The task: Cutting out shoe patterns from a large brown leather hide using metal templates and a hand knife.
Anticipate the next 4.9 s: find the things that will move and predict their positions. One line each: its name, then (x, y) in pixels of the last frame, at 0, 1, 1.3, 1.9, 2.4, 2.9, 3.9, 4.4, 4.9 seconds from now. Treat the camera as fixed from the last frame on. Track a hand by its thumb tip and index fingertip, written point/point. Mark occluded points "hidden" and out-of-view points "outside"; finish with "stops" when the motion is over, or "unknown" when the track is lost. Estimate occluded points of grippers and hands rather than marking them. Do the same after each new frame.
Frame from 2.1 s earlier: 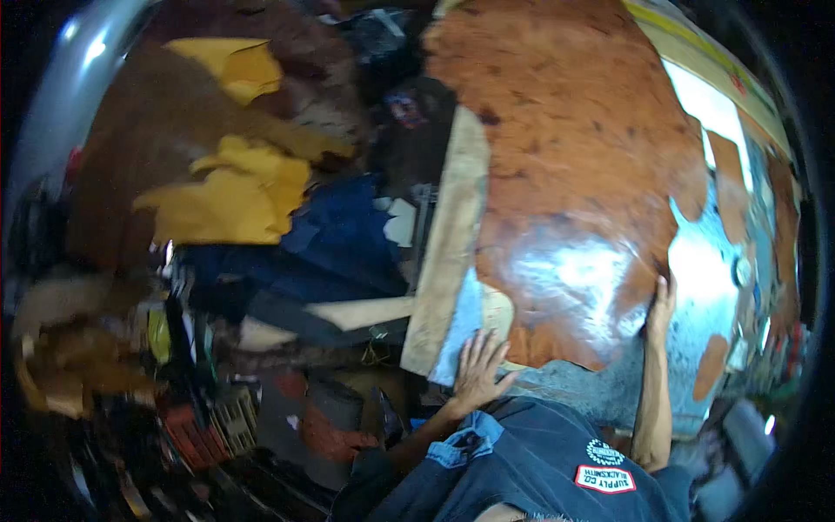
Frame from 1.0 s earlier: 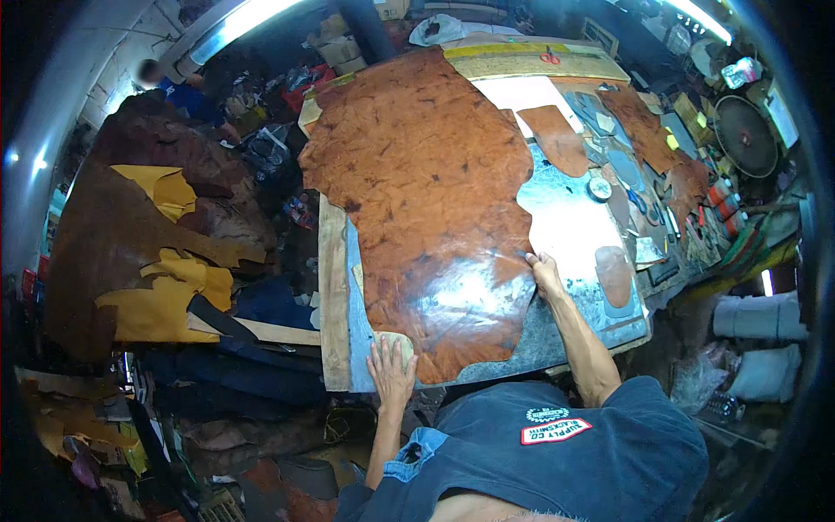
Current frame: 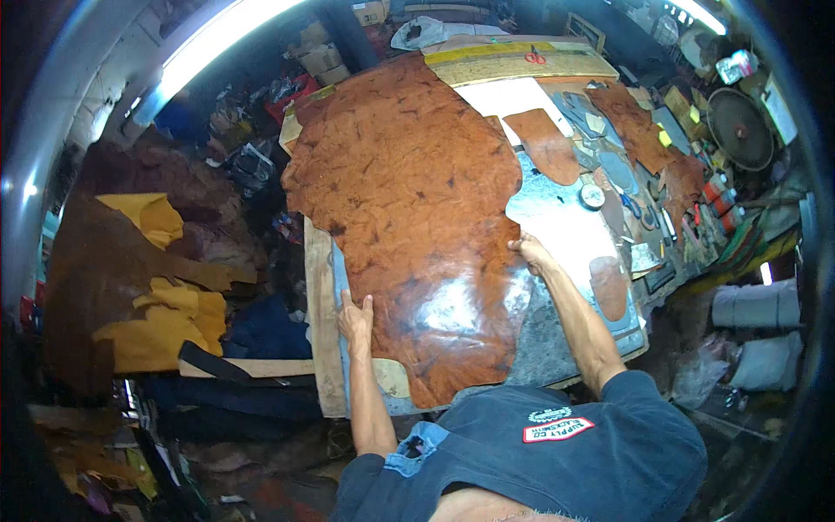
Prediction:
large brown leather hide: (411, 222) (446, 216) (432, 207) (431, 183) (430, 193) (419, 202) (421, 234) (420, 250) (416, 276)
tan shoe pattern template marked 80: (389, 376) (389, 376) (389, 376) (389, 376) (389, 376) (389, 376) (389, 376) (389, 376) (384, 358)
left hand: (372, 299)/(341, 291) (379, 240)/(367, 249) (359, 249)/(362, 257) (345, 200)/(344, 195) (370, 268)/(372, 271) (373, 259)/(373, 259) (415, 340)/(416, 331) (411, 344)/(413, 337) (433, 389)/(410, 364)
right hand: (506, 245)/(501, 236) (571, 241)/(572, 232) (556, 251)/(553, 253) (532, 244)/(527, 244) (548, 292)/(545, 299) (545, 284)/(543, 293) (547, 276)/(546, 284) (541, 278)/(541, 284) (549, 277)/(550, 282)

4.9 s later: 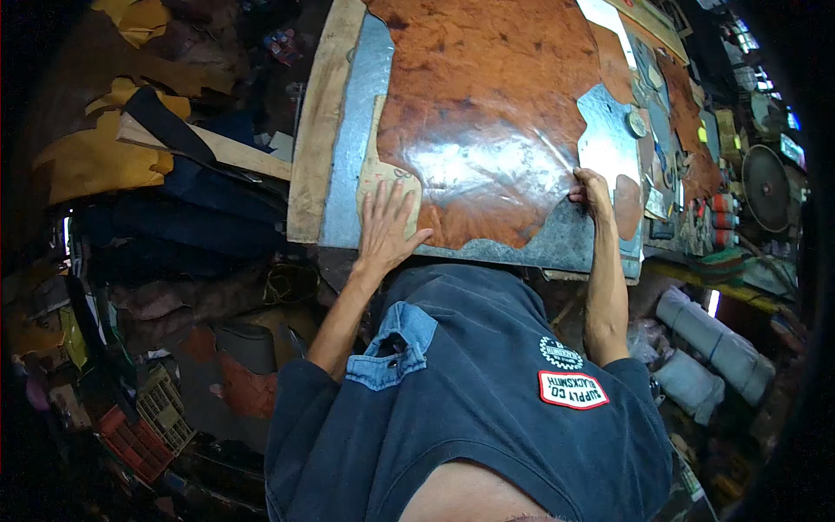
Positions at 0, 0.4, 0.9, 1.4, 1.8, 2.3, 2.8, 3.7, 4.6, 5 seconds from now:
large brown leather hide: (483, 85) (487, 120) (487, 120) (487, 120) (484, 121) (482, 125) (481, 136) (479, 144) (476, 143) (482, 128)
tan shoe pattern template marked 80: (382, 176) (383, 189) (314, 223) (567, 171) (576, 184) (578, 195) (592, 188) (558, 185) (575, 214) (584, 284)
left hand: (427, 230)/(410, 193) (381, 253)/(388, 225) (245, 289)/(252, 267) (518, 280)/(529, 254) (432, 199)/(393, 175) (435, 194)/(406, 173) (446, 228)/(443, 236) (454, 138)/(450, 106) (410, 210)/(394, 176) (390, 189)/(393, 185)
right hand: (575, 168)/(573, 173) (587, 172)/(581, 178) (577, 213)/(570, 212) (563, 215)/(555, 199) (584, 201)/(577, 193) (593, 213)/(586, 205) (603, 221)/(603, 210) (583, 211)/(586, 207) (599, 258)/(599, 251) (593, 321)/(593, 312)

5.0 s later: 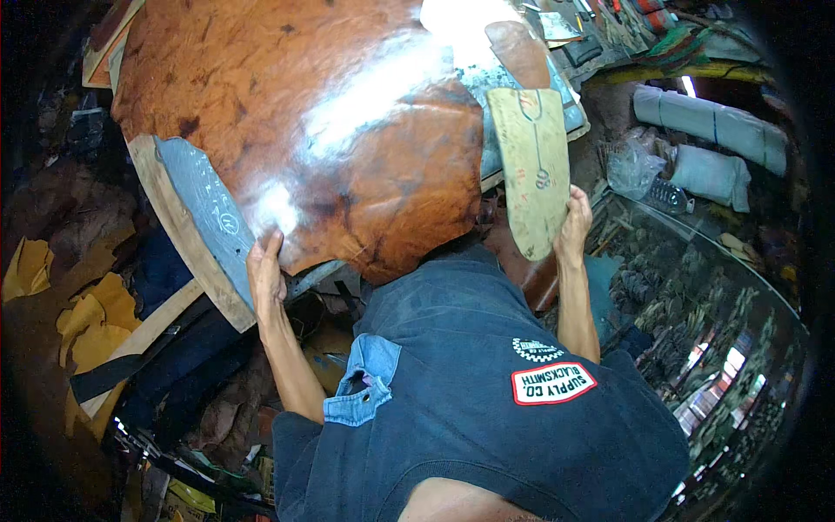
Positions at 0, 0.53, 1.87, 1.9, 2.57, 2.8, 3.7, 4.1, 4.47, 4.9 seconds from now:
large brown leather hide: (300, 111) (310, 118) (280, 84) (280, 84) (264, 75) (259, 87) (278, 64) (273, 68) (247, 77) (249, 86)
tan shoe pattern template marked 80: (532, 167) (542, 154) (595, 146) (591, 145) (506, 207) (504, 201) (454, 274) (514, 74) stops
left hand: (276, 230)/(279, 221) (277, 256)/(274, 247) (362, 300)/(359, 299) (353, 296)/(354, 297) (263, 219)/(253, 215) (256, 220)/(247, 216) (249, 230)/(248, 219) (263, 256)/(263, 247) (298, 265)/(310, 265) (273, 344)/(263, 335)
right hand: (569, 197)/(564, 186) (561, 161)/(543, 154) (571, 162)/(547, 157) (569, 163)/(546, 162) (490, 197)/(479, 214) (528, 231)/(518, 247) (466, 218)/(467, 235) (561, 84)/(556, 92) (535, 74)/(545, 60) (399, 17)/(408, 3)

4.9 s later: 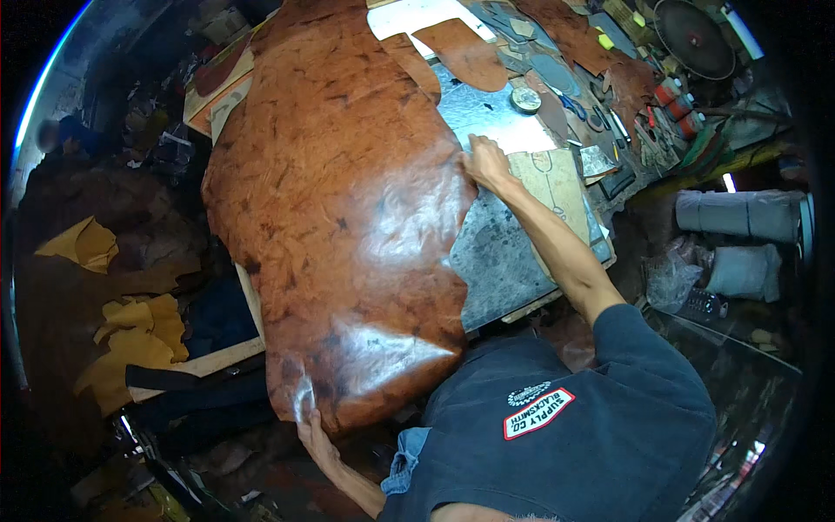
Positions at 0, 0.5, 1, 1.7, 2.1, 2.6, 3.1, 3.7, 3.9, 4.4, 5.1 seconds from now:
large brown leather hide: (339, 202) (344, 185) (326, 185) (330, 184) (337, 173) (335, 174) (341, 173) (341, 175) (345, 170) (401, 135) (328, 79)
cut brown leather shoe piece: (412, 65) (418, 49) (428, 37) (502, 44) (513, 49) stops
left hand: (315, 410)/(307, 401) (336, 416)/(320, 412) (339, 423)/(325, 421) (343, 422)/(328, 415) (295, 384)/(289, 360) (396, 349)/(365, 351) (358, 355)/(329, 358) (316, 374)/(297, 393) (315, 378)/(302, 384) (212, 308)/(205, 310) outside
right hand: (462, 153)/(470, 138) (419, 78)/(425, 73) (450, 44)/(439, 28) (520, 39)/(521, 33) (407, 95)/(413, 86) (416, 88)/(411, 86) (427, 221)/(441, 221) (422, 46)/(435, 36) (424, 41)/(435, 40) (580, 23)/(567, 16) (543, 181)/(562, 161)

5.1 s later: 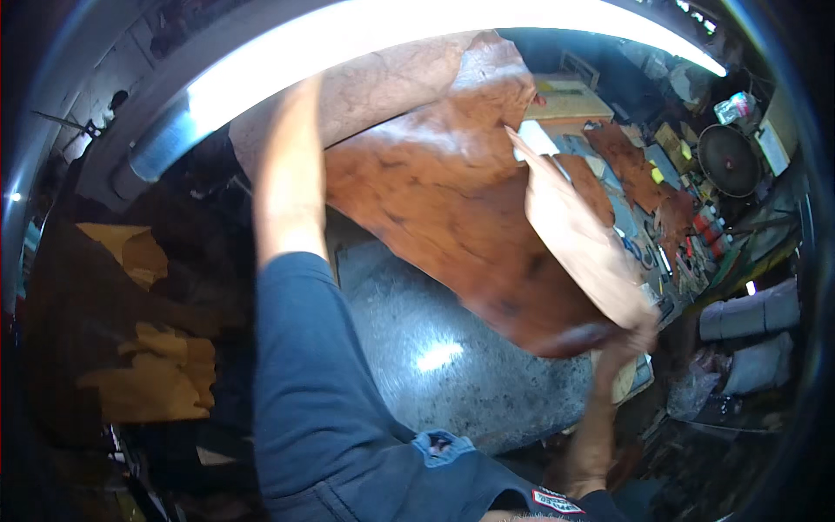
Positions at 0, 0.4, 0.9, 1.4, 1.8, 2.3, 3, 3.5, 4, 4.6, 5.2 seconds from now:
large brown leather hide: (450, 196) (426, 227) (446, 265) (443, 282) (461, 341) (473, 275) stops
tan shoe pattern template marked 80: (624, 378) (624, 378) (624, 378) (624, 378) (624, 378) (624, 378) (625, 337) (656, 334) (633, 337) (488, 398) (495, 365)
left hand: (328, 45)/(323, 35) (462, 308)/(447, 283) (400, 321)/(385, 305) (384, 320)/(379, 314) (400, 375)/(394, 384) (445, 320)/(436, 295) (531, 394)/(528, 365) (577, 405)/(576, 370) (534, 365)/(533, 350) (438, 393)/(455, 387) (437, 374)/(433, 374)
right hand: (621, 324)/(637, 310) (460, 350)/(450, 360) (540, 354)/(536, 357) (520, 373)/(516, 372) (544, 444)/(541, 452) (512, 423)/(527, 398) (588, 388)/(615, 364) (622, 373)/(622, 363) (620, 399)/(613, 383) (596, 359)/(608, 332) (627, 321)/(632, 310)

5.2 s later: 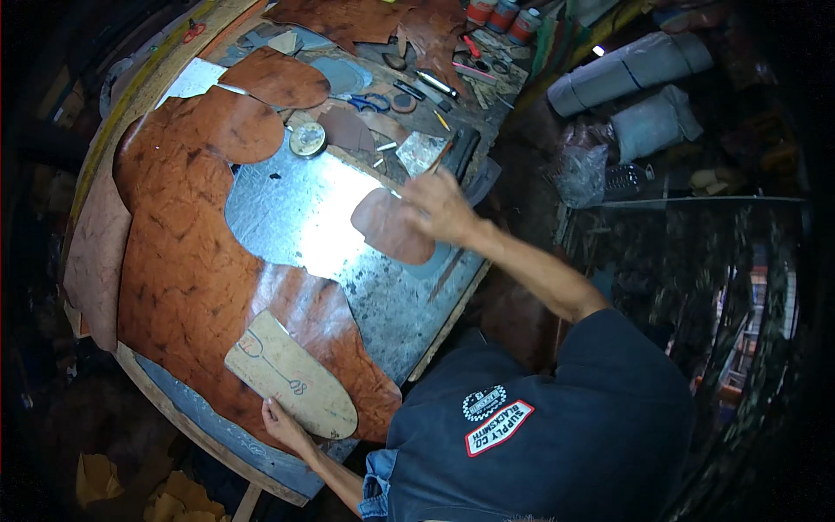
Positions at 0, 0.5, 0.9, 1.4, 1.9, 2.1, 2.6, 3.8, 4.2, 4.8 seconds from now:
large brown leather hide: (196, 261) (196, 261) (196, 261) (196, 261) (270, 362) (278, 362) (280, 357) (278, 339) (299, 341) (289, 365)
tan shoe pattern template marked 80: (290, 375) (297, 396) (297, 348) (367, 343) (474, 324) (471, 312) (419, 278) (336, 350) (343, 340) (329, 356)
black and metallic marking pen: (437, 85) (432, 85) (436, 254) (470, 369) (519, 386) (519, 371) (498, 322) (435, 387) (444, 392) (430, 381)
left hand: (269, 400)/(272, 396) (278, 415)/(279, 412) (285, 367)/(287, 356) (250, 456)/(237, 449) (251, 418)/(237, 409) (254, 411)/(237, 404) (207, 387)/(207, 384) (253, 386)/(238, 388) (360, 434)/(336, 411) (326, 426)/(296, 415)
right hand: (407, 208)/(408, 187) (436, 87)/(429, 72) (402, 249)/(393, 237) (446, 354)/(440, 323) (512, 368)/(519, 342) (513, 352)/(517, 329) (484, 303)/(479, 279) (414, 373)/(414, 344) (421, 374)/(419, 340) (406, 370)/(400, 336)

